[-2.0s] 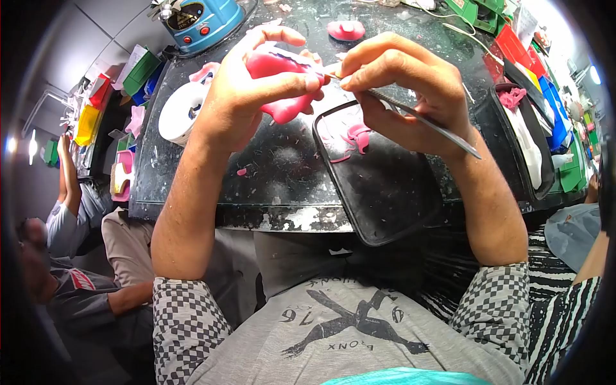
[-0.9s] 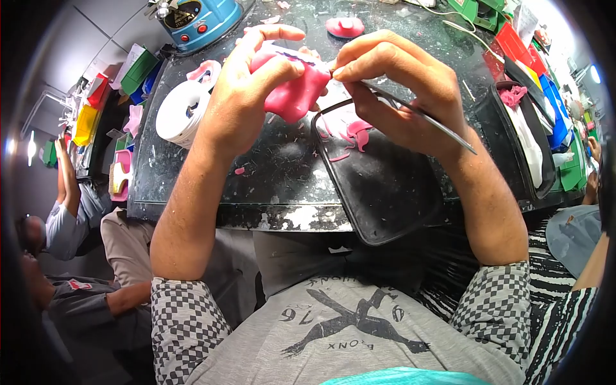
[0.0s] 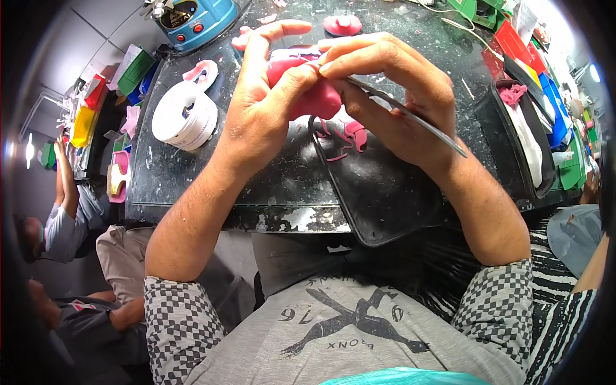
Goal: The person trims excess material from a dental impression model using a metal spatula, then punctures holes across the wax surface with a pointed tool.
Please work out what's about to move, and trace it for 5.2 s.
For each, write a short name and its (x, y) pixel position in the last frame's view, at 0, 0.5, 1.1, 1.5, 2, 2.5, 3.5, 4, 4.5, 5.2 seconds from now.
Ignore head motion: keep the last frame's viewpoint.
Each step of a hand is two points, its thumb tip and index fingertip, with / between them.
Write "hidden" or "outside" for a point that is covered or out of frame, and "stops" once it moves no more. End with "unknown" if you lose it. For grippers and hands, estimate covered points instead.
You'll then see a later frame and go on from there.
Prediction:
pink wax-covered dental model: (302, 82) (300, 80) (296, 78) (291, 79) (289, 78) (288, 93) (277, 91) (280, 89) (287, 87) (287, 87)
metal spatula: (397, 104) (397, 100) (400, 98) (401, 98) (400, 100) (394, 111) (392, 119) (383, 136) (387, 109) (392, 101)
left hand: (307, 63)/(301, 26) (311, 63)/(295, 23) (313, 64)/(292, 23) (310, 63)/(293, 26) (302, 66)/(291, 33) (291, 70)/(306, 43) (252, 25)/(298, 37) (264, 49)/(288, 70) (271, 55)/(271, 82) (259, 48)/(270, 87)
right hand: (341, 88)/(330, 70) (352, 80)/(337, 66) (357, 77)/(343, 63) (343, 86)/(352, 68) (346, 88)/(350, 72) (351, 90)/(352, 78) (349, 105)/(335, 96) (335, 114)/(328, 94) (340, 93)/(335, 79) (336, 90)/(334, 76)

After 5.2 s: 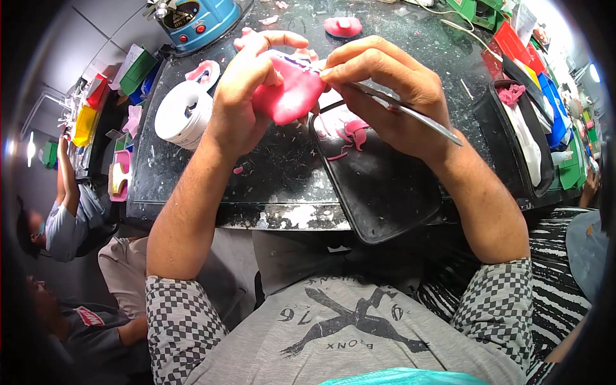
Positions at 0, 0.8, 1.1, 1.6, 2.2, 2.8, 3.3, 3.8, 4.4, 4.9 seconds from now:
pink wax-covered dental model: (288, 88) (291, 90) (289, 90) (291, 91) (291, 89) (293, 86) (301, 87) (296, 85) (294, 94) (298, 80)
metal spatula: (391, 102) (392, 102) (385, 109) (389, 121) (387, 104) (397, 108) (405, 94) (427, 86) (448, 98) (391, 82)
left hand: (261, 50)/(271, 88) (281, 70)/(278, 94) (275, 64)/(268, 95) (277, 69)/(279, 91) (280, 68)/(272, 89) (280, 74)/(285, 79) (287, 73)/(298, 49) (254, 27)/(315, 49) (254, 30)/(310, 55) (264, 41)/(303, 40)
right hand: (336, 91)/(334, 78) (347, 88)/(329, 77) (344, 90)/(326, 79) (344, 91)/(326, 79) (334, 86)/(321, 72) (347, 83)/(333, 72) (352, 70)/(347, 51) (385, 54)/(342, 3) (402, 49)/(351, 33) (336, 70)/(335, 57)

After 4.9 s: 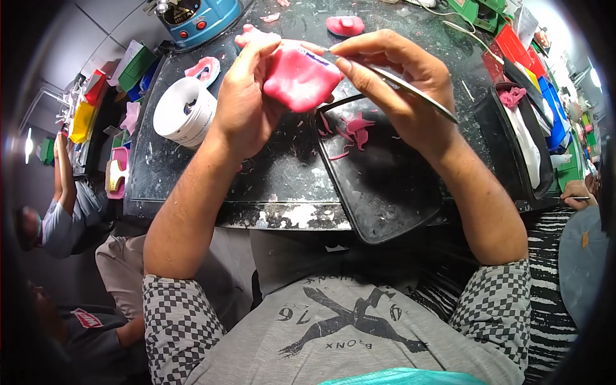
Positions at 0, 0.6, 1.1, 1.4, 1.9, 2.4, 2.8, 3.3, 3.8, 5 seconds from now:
pink wax-covered dental model: (301, 78) (304, 79) (308, 84) (313, 90) (313, 70) (312, 72) (319, 76) (328, 81) (329, 85) (330, 89)
metal spatula: (397, 82) (392, 89) (398, 84) (438, 88) (397, 96) (395, 99) (398, 98) (406, 97) stops
left hand: (269, 38)/(308, 38) (273, 42)/(311, 41) (275, 35)/(314, 41) (294, 46)/(333, 56) (331, 64)/(335, 45) (326, 67)/(333, 43) (332, 68)/(340, 49) (327, 65)/(342, 52) (318, 64)/(344, 52) (299, 62)/(340, 48)
right hand: (341, 68)/(341, 55) (343, 77)/(342, 54) (351, 57)/(347, 40) (391, 42)/outside (346, 71)/(337, 48) (345, 79)/(335, 62) (354, 80)/(344, 64) (352, 81)/(352, 62) (352, 83)/(349, 63) (357, 82)/(346, 64)

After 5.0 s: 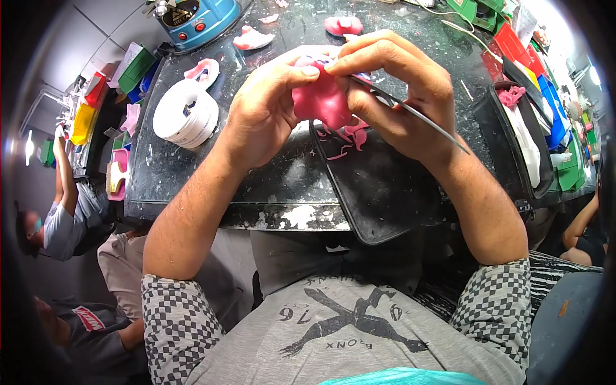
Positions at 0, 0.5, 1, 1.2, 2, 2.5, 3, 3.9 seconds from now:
pink wax-covered dental model: (324, 91) (325, 92) (320, 92) (315, 90) (297, 93) (301, 94) (297, 73) (300, 56)
metal spatula: (400, 103) (404, 104) (402, 104) (400, 102) (393, 112) (397, 119) (383, 131) hidden
left hand: (293, 65)/(335, 49) (297, 67)/(335, 50) (273, 62)/(320, 64) (286, 57)/(330, 47) (256, 48)/(302, 67) (266, 39)/(320, 60) (260, 36)/(310, 38) (263, 37)/(300, 33)
right hand: (351, 83)/(339, 66) (347, 85)/(343, 68) (349, 84)/(345, 68) (353, 82)/(347, 64) (342, 90)/(333, 74) (344, 96)/(290, 55) (336, 101)/(284, 81) (423, 22)/(401, 22)

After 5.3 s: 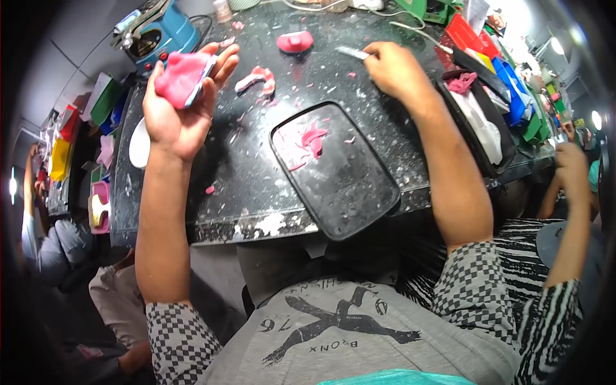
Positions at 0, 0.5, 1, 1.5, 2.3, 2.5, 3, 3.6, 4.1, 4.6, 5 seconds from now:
pink wax-covered dental model: (184, 79) (175, 76) (197, 77) (230, 87) (273, 98) (280, 105) (291, 117) (296, 119) (295, 120) (297, 115) (265, 97)
metal spatula: (373, 58) (349, 65) (349, 65) (349, 65) (349, 65) (349, 65) hidden hidden hidden hidden hidden
small thin pointed tool: (412, 90) (412, 90) (412, 90) (372, 77) (291, 62) hidden hidden hidden hidden hidden (313, 41)
left hand: (165, 56)/(217, 43) (150, 58)/(187, 29) (174, 55)/(209, 33) (204, 67)/(251, 64) (238, 65)/(291, 73) (256, 70)/(296, 79) (260, 76)/(308, 85) (262, 76)/(316, 87) (264, 77)/(318, 91) (260, 70)/(313, 84) (231, 60)/(285, 67)
right hand: (366, 56)/(365, 51) (425, 8)/(418, 6) (421, 68)/(422, 64) (391, 73)/(405, 72) (298, 79)/(287, 70) (300, 90)/(290, 76) (283, 104)/(275, 81) (278, 109)/(268, 76) (274, 107)/(265, 67) (273, 102)/(264, 63) (300, 80)/(287, 43)

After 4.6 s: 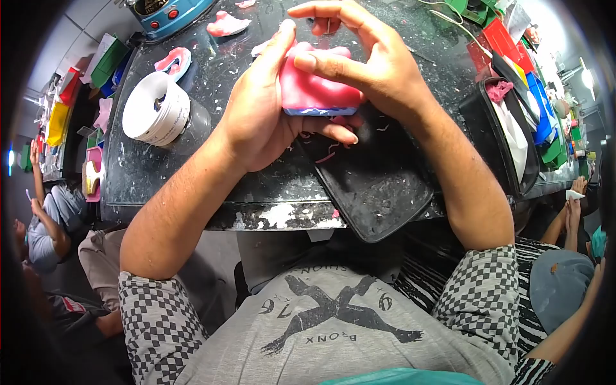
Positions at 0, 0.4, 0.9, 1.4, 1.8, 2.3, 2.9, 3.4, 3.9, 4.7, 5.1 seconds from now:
pink wax-covered dental model: (321, 82) (284, 57) (276, 52) (276, 49) (288, 50) (285, 56) (274, 50) (272, 49) (273, 49) (269, 56) (278, 57)
small thin pointed tool: hidden outside (339, 5) (330, 9) (325, 12) (333, 4) (303, 42) (320, 44) (325, 71) hidden hidden
left hand: (284, 25)/(343, 50) (249, 12)/(311, 27) (233, 15)/(281, 17) (228, 15)/(276, 19) (242, 16)/(302, 28) (247, 12)/(315, 29) (225, 11)/(267, 10) (231, 19)/(289, 17) (230, 18)/(292, 13) (223, 21)/(275, 14) (222, 23)/(288, 20)
right hand: (295, 61)/(289, 18) (332, 39)/outside (309, 79)/(288, 48) (310, 70)/(290, 52) (344, 22)/(325, 14) (350, 9)/outside (310, 63)/(299, 37) (327, 32)/(315, 24) (311, 59)/(300, 40) (306, 83)/(296, 71) (313, 81)/(291, 67)

